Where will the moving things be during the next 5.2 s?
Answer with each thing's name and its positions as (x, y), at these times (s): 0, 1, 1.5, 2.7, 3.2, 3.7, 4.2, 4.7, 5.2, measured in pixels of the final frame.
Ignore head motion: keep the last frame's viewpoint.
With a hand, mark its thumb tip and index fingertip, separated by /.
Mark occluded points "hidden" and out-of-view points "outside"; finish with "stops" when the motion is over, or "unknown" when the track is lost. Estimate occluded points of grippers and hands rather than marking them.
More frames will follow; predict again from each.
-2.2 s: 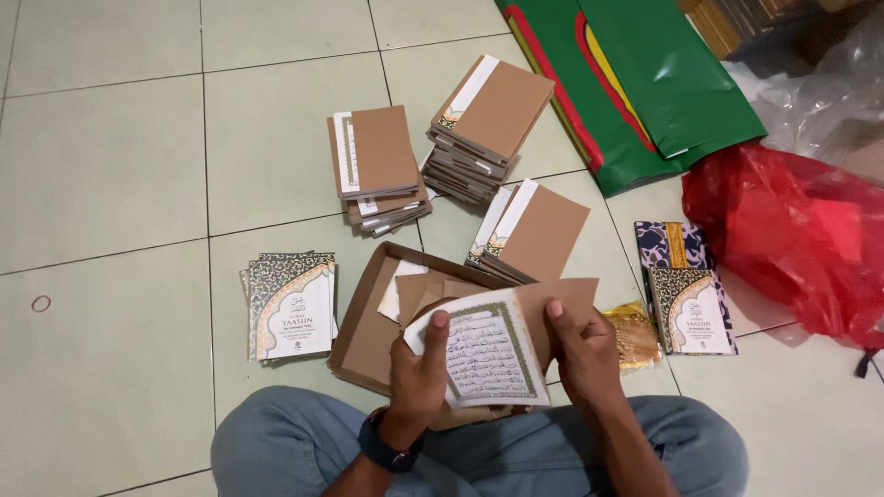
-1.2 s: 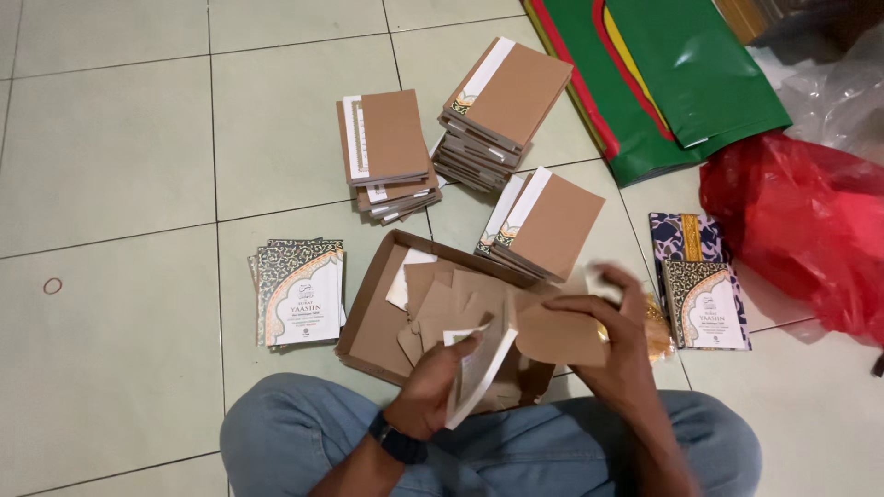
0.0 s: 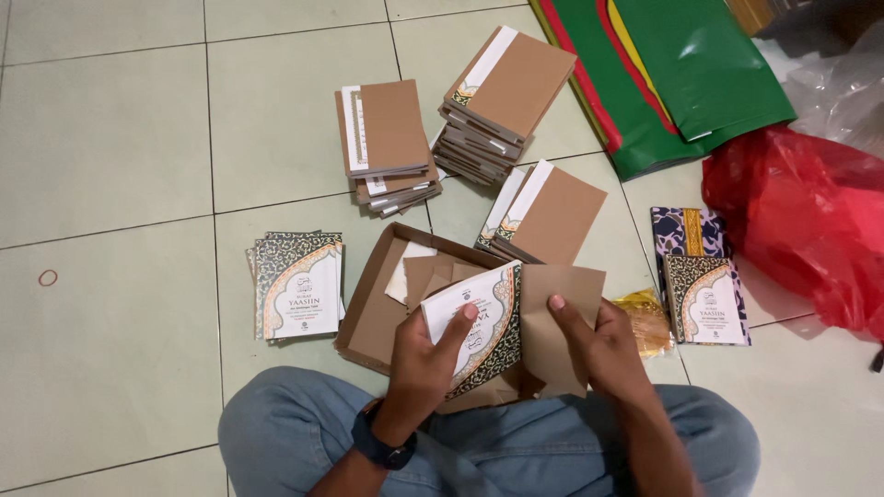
Yaasiin booklet: (475, 331) (459, 337) (453, 327) (407, 291) (480, 293) (310, 275) (296, 297) stops
brown paper cover: (559, 324) (546, 327) (556, 319) (405, 348) stops
left hand: (474, 317)/(478, 309) (450, 314)/(457, 299) (442, 311)/(447, 296) (359, 283)/(365, 270) (513, 357)/(495, 335) (436, 339)/(458, 335) (424, 335)/(471, 314) (469, 333)/(469, 325) (463, 322)/(473, 313)
right hand: (557, 306)/(546, 314) (549, 309)/(535, 309) (563, 297)/(547, 299) (500, 325)/(471, 326) (507, 297)/(511, 275) (338, 271)/(343, 251) (324, 318)/(333, 265) (512, 256)/(528, 211) (547, 289)/(532, 254)

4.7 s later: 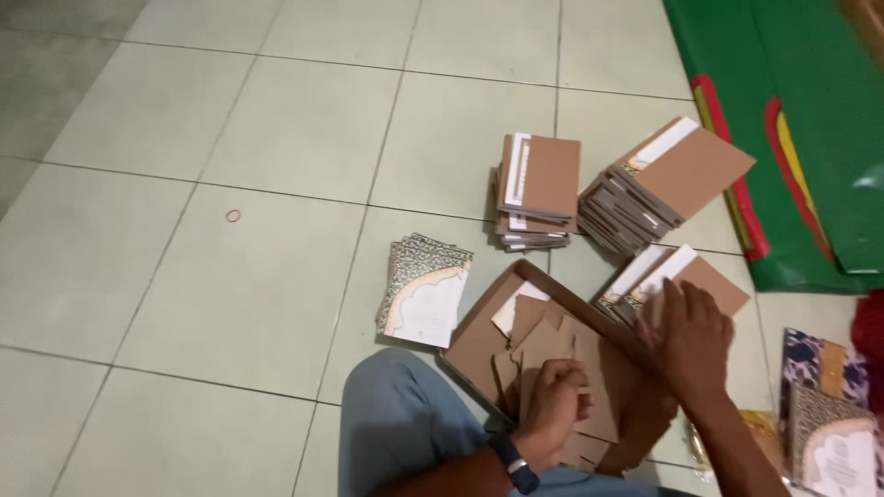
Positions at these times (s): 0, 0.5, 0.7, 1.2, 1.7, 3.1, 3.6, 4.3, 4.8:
Yaasiin booklet: (693, 283) (689, 304) (604, 357) (611, 375) (634, 384) (612, 398) (607, 392) (595, 365) (571, 348)
brown paper cover: hidden hidden hidden (718, 368) (766, 378) (809, 407) (826, 404) (821, 393) (705, 414)
left hand: (581, 386)/(582, 379) (583, 373)/(594, 369) (565, 326)/(606, 336) (600, 379)/(600, 343) (628, 382)/(635, 382) (626, 376)/(623, 373) (612, 376)/(598, 402) (563, 359)/(565, 344) (527, 320)/(525, 304)
right hand: (638, 328)/(670, 291) (673, 371)/(669, 333) (640, 399)/(624, 374) (625, 418)/(636, 362) (609, 415)/(664, 370) (693, 385)/(674, 376) (705, 383)/(679, 374) (723, 380)/(703, 376) (641, 401)/(655, 366)

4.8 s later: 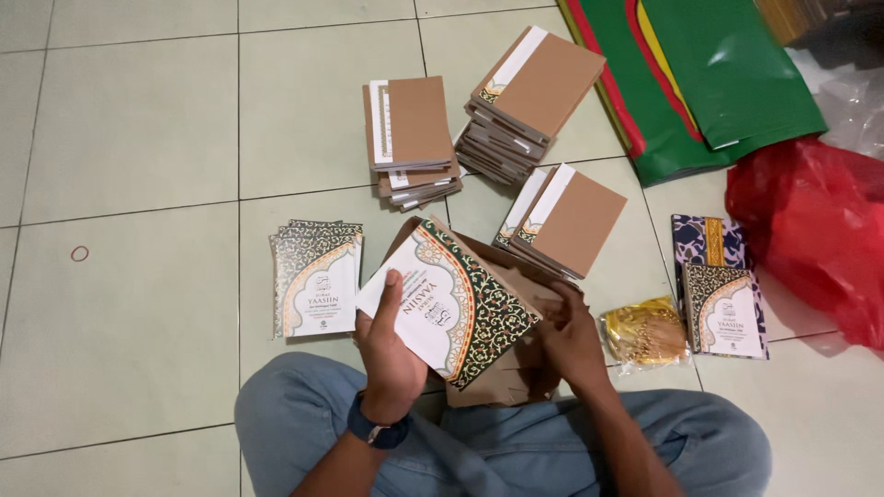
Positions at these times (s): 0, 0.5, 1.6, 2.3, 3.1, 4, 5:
Yaasiin booklet: (447, 304) (453, 308) (458, 315) (459, 315) stops
left hand: (394, 289)/(397, 270) (414, 294)/(423, 280) (430, 302)/(440, 293) (431, 301)/(437, 290) (426, 304)/(433, 293) (446, 305)/(451, 293) (438, 300)/(438, 294)
right hand: (543, 327)/(552, 290) (533, 326)/(535, 316) (536, 321)/(536, 319) (522, 329)/(522, 314) (545, 316)/(539, 315) (534, 319)/(534, 319) (532, 323)/(529, 318)

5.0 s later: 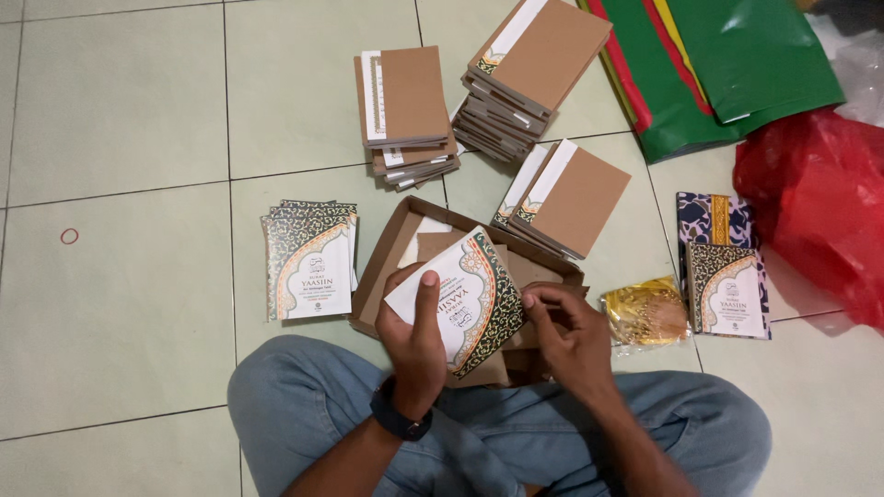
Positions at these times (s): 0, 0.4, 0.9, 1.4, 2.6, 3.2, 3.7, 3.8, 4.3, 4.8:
Yaasiin booklet: (457, 302) (463, 304) (462, 302) (464, 300) (461, 311) (474, 289) (460, 279) (481, 285) (520, 303) (501, 303)
brown paper cover: hidden hidden hidden hidden hidden hidden (471, 291) (483, 294) (552, 309) (527, 307)
left hand: (430, 282)/(431, 275) (434, 291)/(439, 284) (422, 288)/(427, 280) (406, 276)/(423, 268) (445, 303)/(442, 305) (399, 257)/(436, 249) (445, 291)/(438, 241) (495, 327)/(478, 268) (512, 342)/(504, 268) (498, 309)/(510, 275)
right hand: (529, 304)/(526, 300) (545, 304)/(539, 306) (545, 301)/(532, 307) (516, 334)/(522, 303) (525, 318)/(524, 311) (527, 322)/(531, 303) (516, 322)/(501, 307) (520, 319)/(491, 312) (507, 336)/(547, 266) (520, 324)/(536, 271)

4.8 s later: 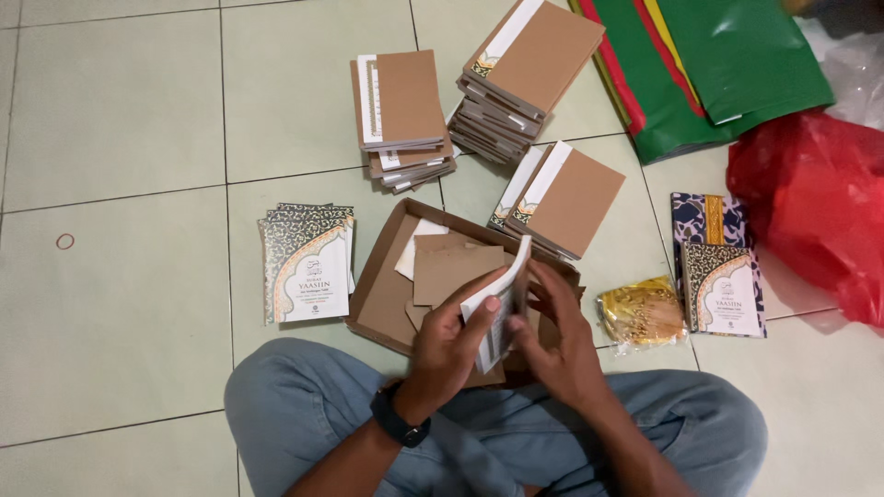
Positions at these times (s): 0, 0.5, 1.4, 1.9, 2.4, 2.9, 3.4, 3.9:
Yaasiin booklet: (499, 304) (496, 299) (473, 310) (440, 306) (471, 328) (486, 328) (470, 313) (420, 271)
brown paper cover: (522, 304) (559, 311) (567, 309) (549, 296) (462, 294) stops
left hand: (495, 309)/(506, 276) (479, 310)/(490, 285) (429, 301)/(446, 281) (360, 281)/(371, 256) (411, 280)/(425, 258) (447, 291)/(457, 278) (421, 273)/(409, 257) (405, 262)/(380, 255)
right hand: (517, 324)/(533, 272) (568, 294)/(566, 320) (577, 281)/(570, 281) (557, 280)/(561, 284) (541, 325)/(522, 306) (536, 327)/(532, 312) (501, 341)/(500, 303) (441, 308)/(476, 257)

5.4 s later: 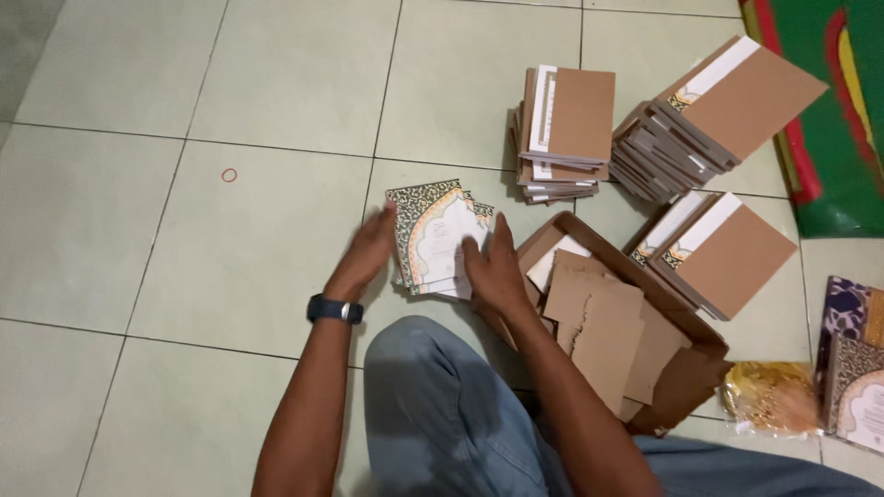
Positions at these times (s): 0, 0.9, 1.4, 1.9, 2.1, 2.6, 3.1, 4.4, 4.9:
Yaasiin booklet: (437, 237) (436, 248) (416, 272) hidden hidden hidden hidden (417, 243) (465, 252)
stack of Yaasiin booklets: (442, 246) (437, 247) (417, 254) (406, 258) (404, 263) (403, 266) (406, 266) (418, 243) (465, 255)
left hand: (397, 205)/(395, 217) (446, 246)/(409, 235) (417, 281)/(420, 242) (412, 306)/(360, 222) (417, 312)/(357, 229) (408, 312)/(352, 240) (407, 316)/(360, 238) (422, 232)/(411, 238) (491, 202)/(430, 154)
right hand: (468, 243)/(501, 223) (443, 252)/(459, 256) (439, 284)/(473, 233) (425, 307)/(435, 217) (427, 309)/(435, 215) (429, 316)/(439, 217) (430, 315)/(434, 217) (396, 242)/(443, 240) (703, 286)/(749, 232)

